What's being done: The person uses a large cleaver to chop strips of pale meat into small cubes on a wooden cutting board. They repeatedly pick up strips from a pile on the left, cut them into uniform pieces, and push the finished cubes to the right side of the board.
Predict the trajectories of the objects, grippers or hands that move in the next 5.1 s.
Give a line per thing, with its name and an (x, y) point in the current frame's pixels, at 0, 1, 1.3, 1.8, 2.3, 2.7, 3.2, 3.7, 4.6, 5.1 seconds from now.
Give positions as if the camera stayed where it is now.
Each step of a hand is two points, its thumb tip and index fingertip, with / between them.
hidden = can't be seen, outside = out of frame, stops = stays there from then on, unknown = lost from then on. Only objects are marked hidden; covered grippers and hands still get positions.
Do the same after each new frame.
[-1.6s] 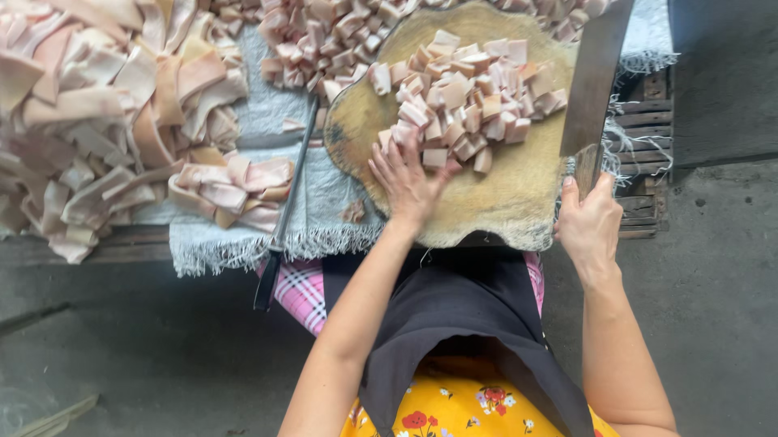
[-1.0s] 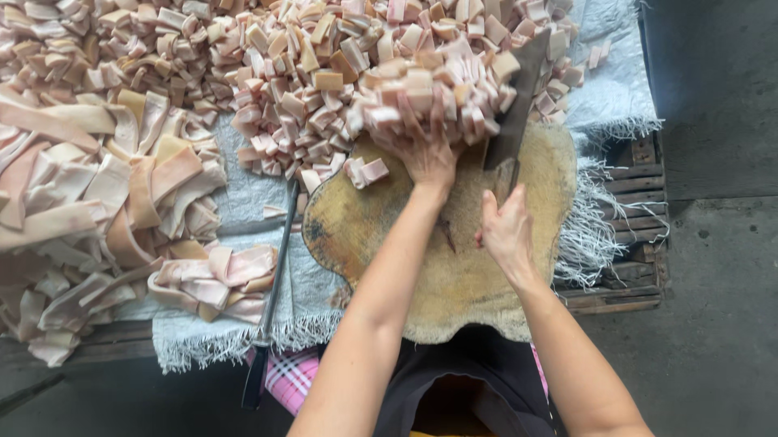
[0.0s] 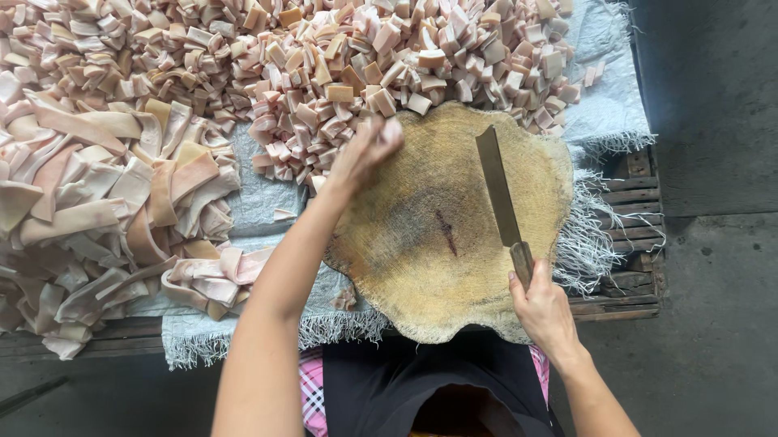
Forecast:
large metal cleaver: (502, 204) (427, 247) (431, 241) (432, 239) (475, 233) (551, 228) (401, 222) (406, 204) (378, 233) (371, 239)
long pale meat strip: hidden (235, 278) (244, 274) (257, 299) (301, 304) (387, 238) (386, 247) (367, 262) (371, 258) (368, 263)
left hand: (377, 135)/(401, 130) (233, 273)/(211, 269) (241, 270)/(241, 268) (268, 283)/(263, 270) (309, 298)/(303, 264) (327, 262)/(319, 238) (324, 289)/(320, 282) (340, 277)/(333, 269) (349, 268)/(345, 268) (350, 266)/(348, 263)
right hand: (511, 274)/(530, 265) (453, 302)/(473, 292) (457, 301)/(478, 295) (455, 301)/(474, 293) (489, 298)/(496, 298) (545, 295)/(551, 300) (434, 309)/(447, 295) (436, 269)/(452, 256) (418, 287)/(436, 282) (413, 293)/(430, 287)

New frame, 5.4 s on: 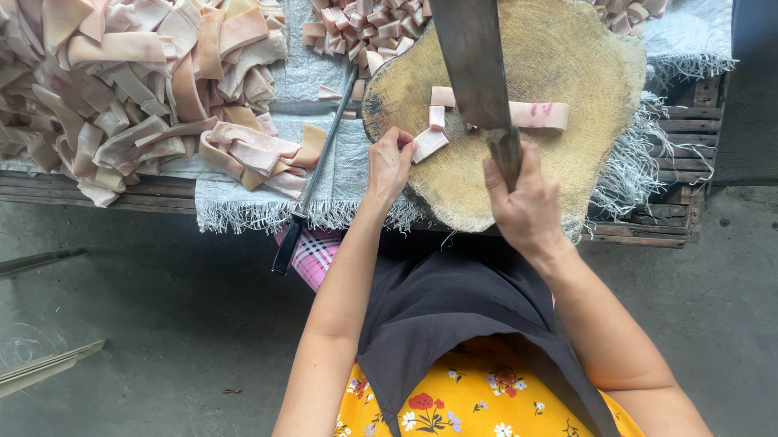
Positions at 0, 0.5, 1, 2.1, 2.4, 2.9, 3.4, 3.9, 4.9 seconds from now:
large metal cleaver: (477, 70) (471, 76) (474, 97) (508, 80) (458, 71) (466, 101) (504, 66) (517, 62) (487, 71)
meat strip piece with red mark: (528, 115) (528, 115) (528, 115) (422, 119) (396, 131) (397, 135) (447, 121) (445, 124) (443, 129)
left hand: (412, 144)/(408, 141) (409, 137)/(412, 131) (423, 137)/(422, 124) (378, 137)/(376, 122) (363, 147)/(362, 135) (380, 141)/(380, 128) (413, 130)/(407, 114) (417, 131)/(413, 126) (424, 130)/(423, 122)
right hand: (487, 167)/(499, 162) (493, 171)/(509, 163) (498, 172)/(499, 175) (522, 168)/(528, 166) (467, 173)/(484, 163) (495, 169)/(513, 162) (508, 154)/(527, 144) (506, 149)/(522, 146) (500, 169)/(518, 160)

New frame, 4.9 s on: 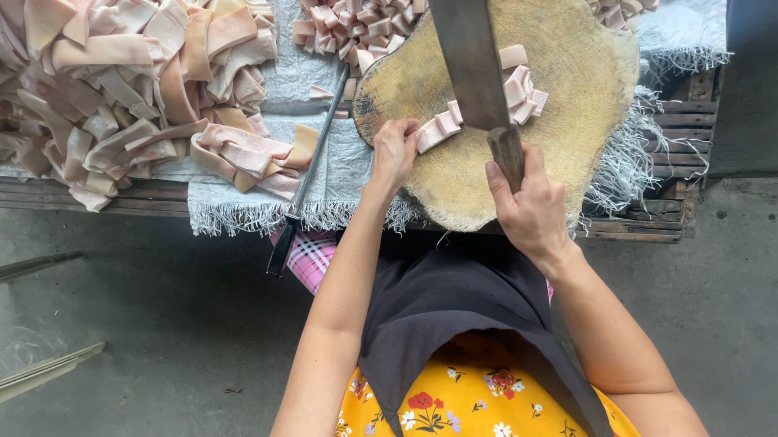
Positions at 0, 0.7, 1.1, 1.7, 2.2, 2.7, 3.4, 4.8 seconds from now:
large metal cleaver: (474, 73) (455, 78) (448, 120) (511, 105) (494, 106) (451, 102) (486, 64) (425, 107)
short yellowish meat strip: (301, 147) (301, 147) (297, 145) (425, 102) (429, 127) (419, 133) (407, 134) (408, 136)
left hand: (415, 132)/(414, 124) (339, 140)/(334, 125) (300, 168)/(284, 159) (434, 166)/(426, 110) (393, 142)/(385, 136) (389, 143)/(384, 143) (370, 149)/(366, 142) (387, 140)/(384, 139)
right hand: (491, 170)/(508, 161) (473, 172)/(486, 164) (479, 189)/(494, 183) (515, 179)/(531, 173) (506, 167)/(527, 159) (474, 166)/(492, 161) (492, 148)/(508, 139) (455, 170)/(472, 165)

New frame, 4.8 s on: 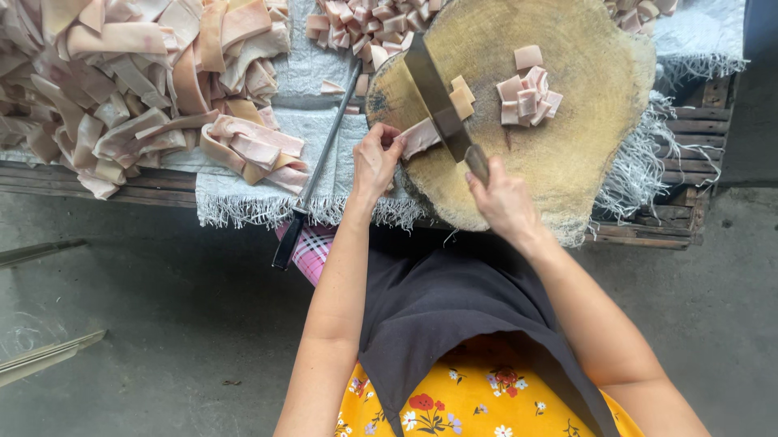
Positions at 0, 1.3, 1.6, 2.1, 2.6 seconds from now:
large metal cleaver: (440, 107) (431, 110) (440, 86) (485, 124) (482, 121)
small bunch of meat strips: (253, 149) (253, 149) (253, 149) (249, 157) (290, 129)
left hand: (400, 138)/(397, 138) (415, 139)/(411, 124) (325, 156)/(312, 140) (245, 136)/(186, 147) (317, 142)/(288, 107)
right hand: (468, 171)/(485, 167) (469, 172)/(482, 172) (469, 178)/(481, 177) (502, 194)/(523, 189) (493, 192)/(516, 191)

